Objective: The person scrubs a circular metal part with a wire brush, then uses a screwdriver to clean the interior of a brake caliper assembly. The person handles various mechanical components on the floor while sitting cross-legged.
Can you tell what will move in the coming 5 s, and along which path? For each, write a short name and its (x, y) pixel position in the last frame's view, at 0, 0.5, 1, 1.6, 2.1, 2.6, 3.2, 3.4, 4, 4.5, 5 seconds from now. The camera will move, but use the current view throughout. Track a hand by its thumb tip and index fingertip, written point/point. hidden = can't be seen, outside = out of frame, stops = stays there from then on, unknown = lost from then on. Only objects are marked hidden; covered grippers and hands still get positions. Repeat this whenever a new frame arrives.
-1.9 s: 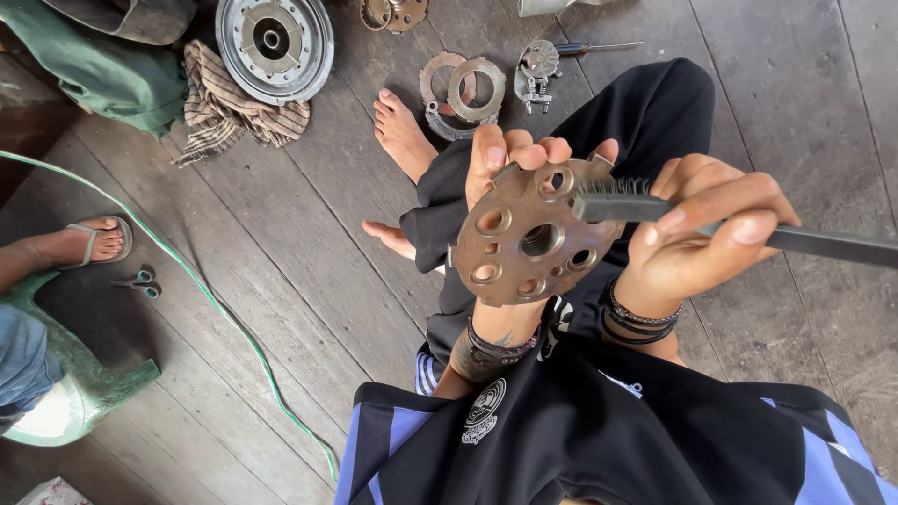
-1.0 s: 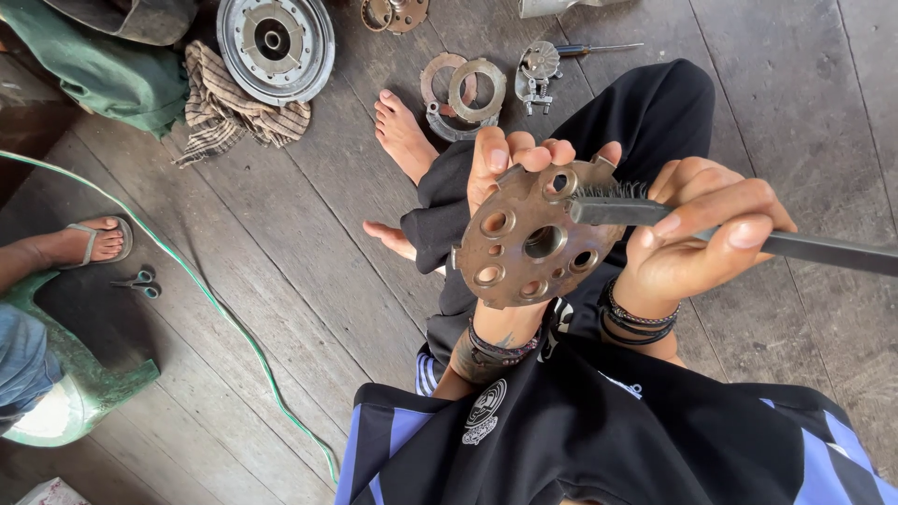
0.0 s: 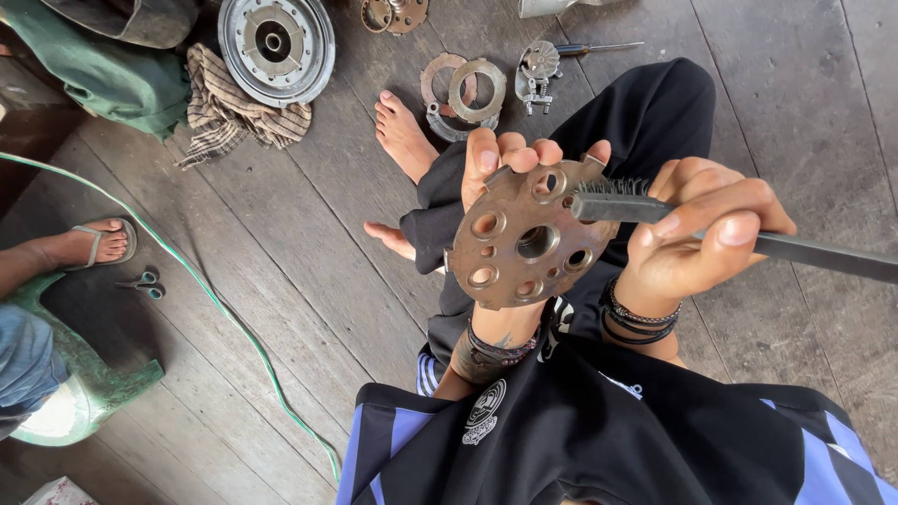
left hand: (490, 207)/(481, 164) (494, 226)/(479, 164) (496, 227)/(486, 167) (505, 225)/(494, 167) (506, 213)/(499, 172) (501, 210)/(492, 176) (509, 223)/(496, 177) (515, 212)/(502, 177) (511, 210)/(506, 177) (507, 205)/(510, 174) (522, 208)/(513, 172)
right hand: (750, 209)/(687, 223) (744, 206)/(685, 220) (723, 222)/(664, 216) (733, 218)/(674, 211) (768, 220)/(697, 215) (773, 210)/(705, 216) (735, 226)/(668, 227) (753, 222)/(686, 218) (731, 219)/(667, 228) (745, 215)/(685, 220) (755, 211)/(694, 213)

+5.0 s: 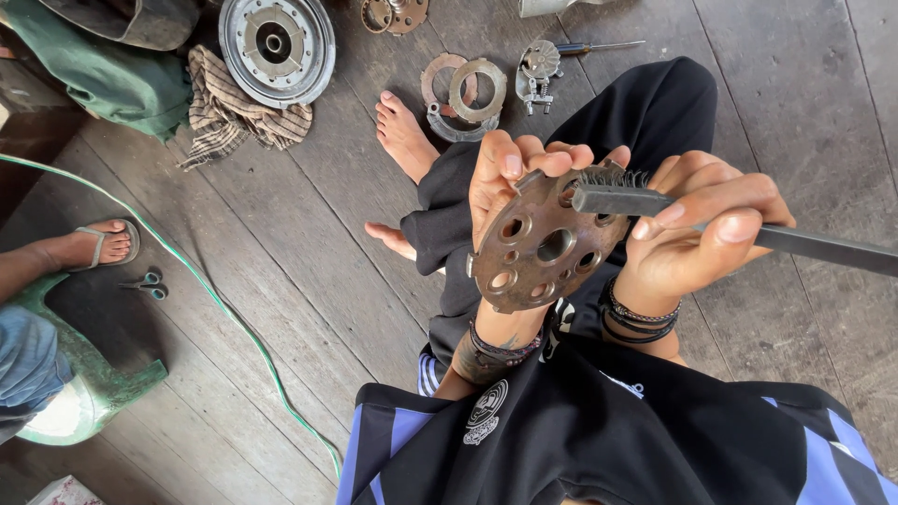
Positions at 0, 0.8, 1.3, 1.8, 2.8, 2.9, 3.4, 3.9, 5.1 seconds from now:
black-handled wire brush: (739, 231) (744, 228) (748, 229) (733, 253) (720, 253) stops
left hand: (522, 208)/(512, 172) (523, 206)/(515, 174) (503, 210)/(508, 176) (518, 217)/(507, 179) (510, 205)/(510, 177) (507, 206)/(510, 176) (523, 216)/(511, 175) (515, 215)/(505, 178) (504, 208)/(507, 177)
right hand: (758, 210)/(696, 213) (765, 207)/(708, 210) (777, 212)/(718, 204) (734, 224)/(669, 242) (705, 259)/(658, 236) (704, 259)/(655, 236) (718, 257)/(671, 236) (706, 257)/(642, 260) (709, 265)/(668, 243)

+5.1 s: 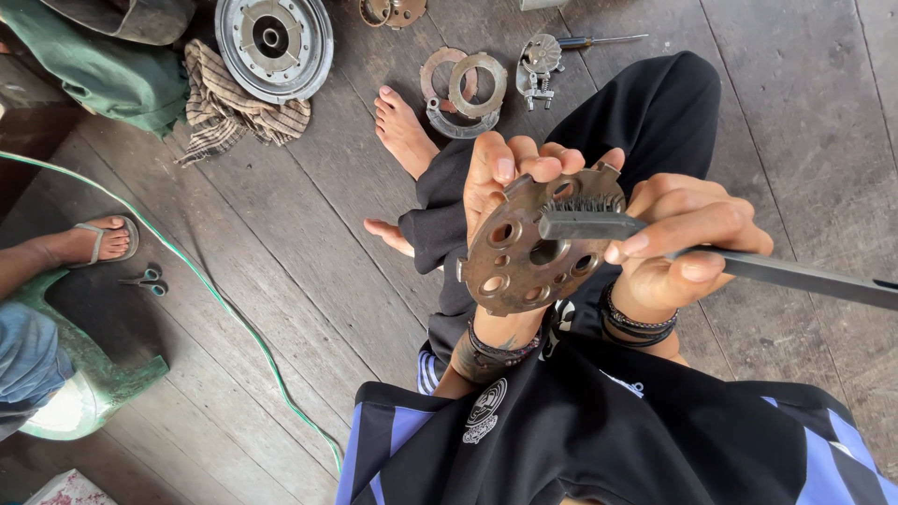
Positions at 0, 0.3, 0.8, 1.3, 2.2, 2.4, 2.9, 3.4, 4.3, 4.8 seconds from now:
round perforated metal clutch plate with hub: (542, 244) (543, 243) (541, 244) (542, 243) (541, 248) (543, 248) (545, 248) (507, 257) (500, 269) (525, 263)
black-handled wire brush: (723, 260) (728, 266) (728, 257) (730, 259) (727, 250) (726, 251) (719, 260) (668, 316) (677, 256) (650, 287)
left hand: (500, 208)/(503, 177) (511, 214)/(505, 176) (506, 213)/(500, 176) (501, 211)/(504, 178) (507, 218)/(504, 180) (497, 209)/(504, 180) (518, 226)/(507, 178) (476, 220)/(471, 188) (464, 218)/(484, 198) (501, 199)/(502, 193)
right hand: (709, 266)/(668, 242) (715, 250)/(654, 262) (731, 264)/(658, 247) (733, 251)/(659, 256) (731, 253)/(698, 242) (730, 258)/(687, 246) (696, 269)/(681, 257) (641, 306)/(665, 291) (668, 271)/(687, 260) (658, 295)/(679, 285)

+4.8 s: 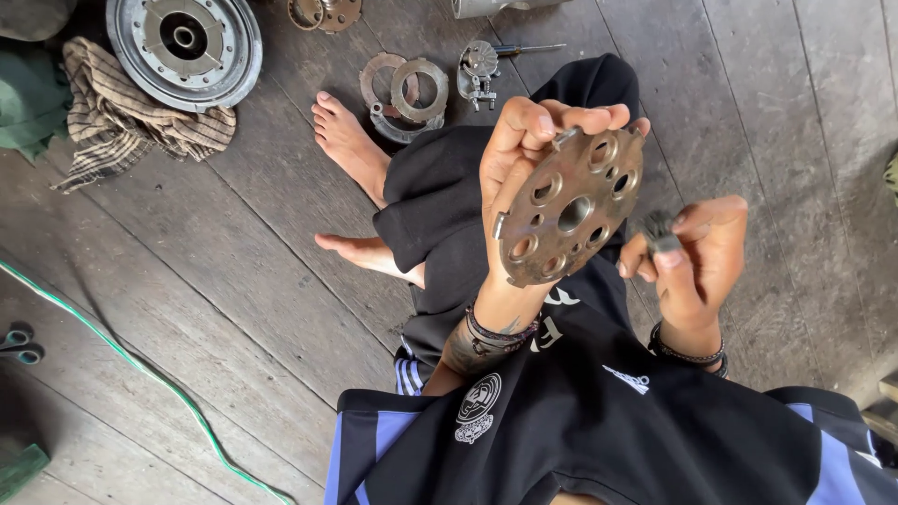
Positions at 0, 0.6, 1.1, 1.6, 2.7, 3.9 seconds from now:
round perforated metal clutch plate with hub: (571, 208) (600, 200) (606, 197) (607, 197) (597, 154) (718, 137)
black-handled wire brush: (662, 236) (655, 172) (643, 199) (640, 254) (636, 200) (706, 106)
left hand: (541, 148)/(547, 138) (580, 159)/(579, 141) (578, 156)/(573, 158) (576, 158)/(561, 161) (569, 127)/(589, 101) (632, 199)/(757, 7)
right hand: (671, 241)/(689, 229) (643, 175)/(667, 169) (629, 200)/(651, 193) (613, 250)/(633, 245) (589, 216)/(614, 142) (706, 123)/(744, 109)

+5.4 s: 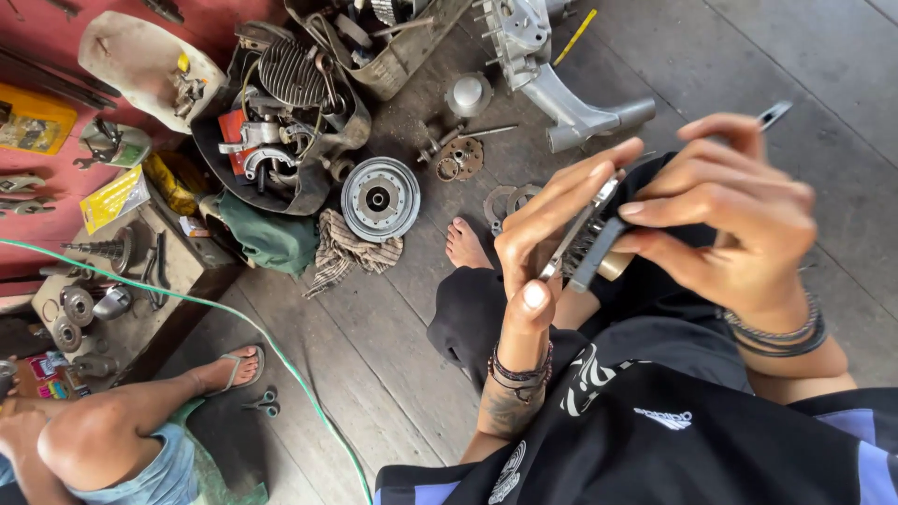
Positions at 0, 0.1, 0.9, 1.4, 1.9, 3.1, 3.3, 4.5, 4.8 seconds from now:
round perforated metal clutch plate with hub: (585, 230) (582, 233) (563, 203) (542, 208) (542, 211) (551, 223) (545, 223) (565, 196) (563, 212)
black-handled wire brush: (673, 189) (704, 150) (626, 269) (593, 280) (590, 276) (595, 271) (595, 291) (665, 222) (647, 246)
left hand: (557, 291)/(618, 172) (551, 293)/(613, 166) (508, 216)/(549, 122) (498, 230)/(521, 135) (511, 235)/(525, 137) (518, 251)/(538, 145) (508, 254)/(534, 149) (526, 232)/(539, 167) (530, 257)/(558, 138)
right hand: (603, 237)/(633, 226) (629, 183)/(677, 169) (602, 271)/(604, 254) (585, 281)/(584, 274) (580, 275)/(582, 267) (576, 268)/(574, 249) (573, 288)/(569, 271) (605, 231)/(619, 241) (600, 257)/(614, 259)

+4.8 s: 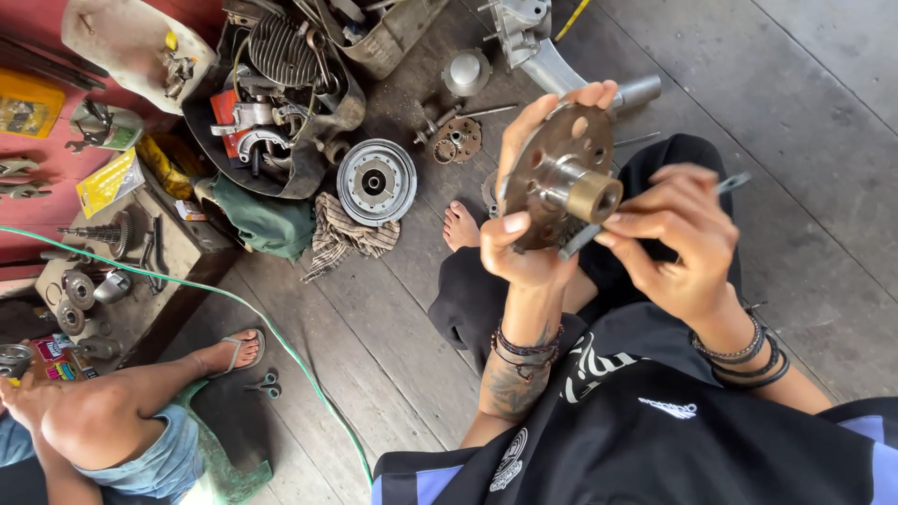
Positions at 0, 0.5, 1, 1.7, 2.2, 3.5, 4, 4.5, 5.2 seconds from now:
round perforated metal clutch plate with hub: (561, 178) (567, 200) (569, 200) (578, 215) (585, 215) (596, 214) (590, 223) (583, 227) (570, 225)
black-handled wire brush: (648, 215) (631, 205) (626, 187) (628, 201) (633, 197) (660, 185) (660, 168) (650, 162) (632, 163)
left hand: (526, 226)/(556, 100) (557, 274)/(588, 142) (539, 273)/(578, 146) (556, 288)/(596, 169) (563, 288)/(604, 168) (571, 288)/(622, 168) (565, 293)/(616, 171) (567, 303)/(614, 174) (557, 297)/(593, 177)
right hand: (600, 228)/(614, 229) (615, 231)/(627, 221) (626, 211)/(632, 203) (623, 230)/(634, 215) (627, 222)/(647, 215) (650, 200)/(674, 191) (650, 192)/(674, 180) (638, 183)/(653, 180) (627, 183)/(644, 176)

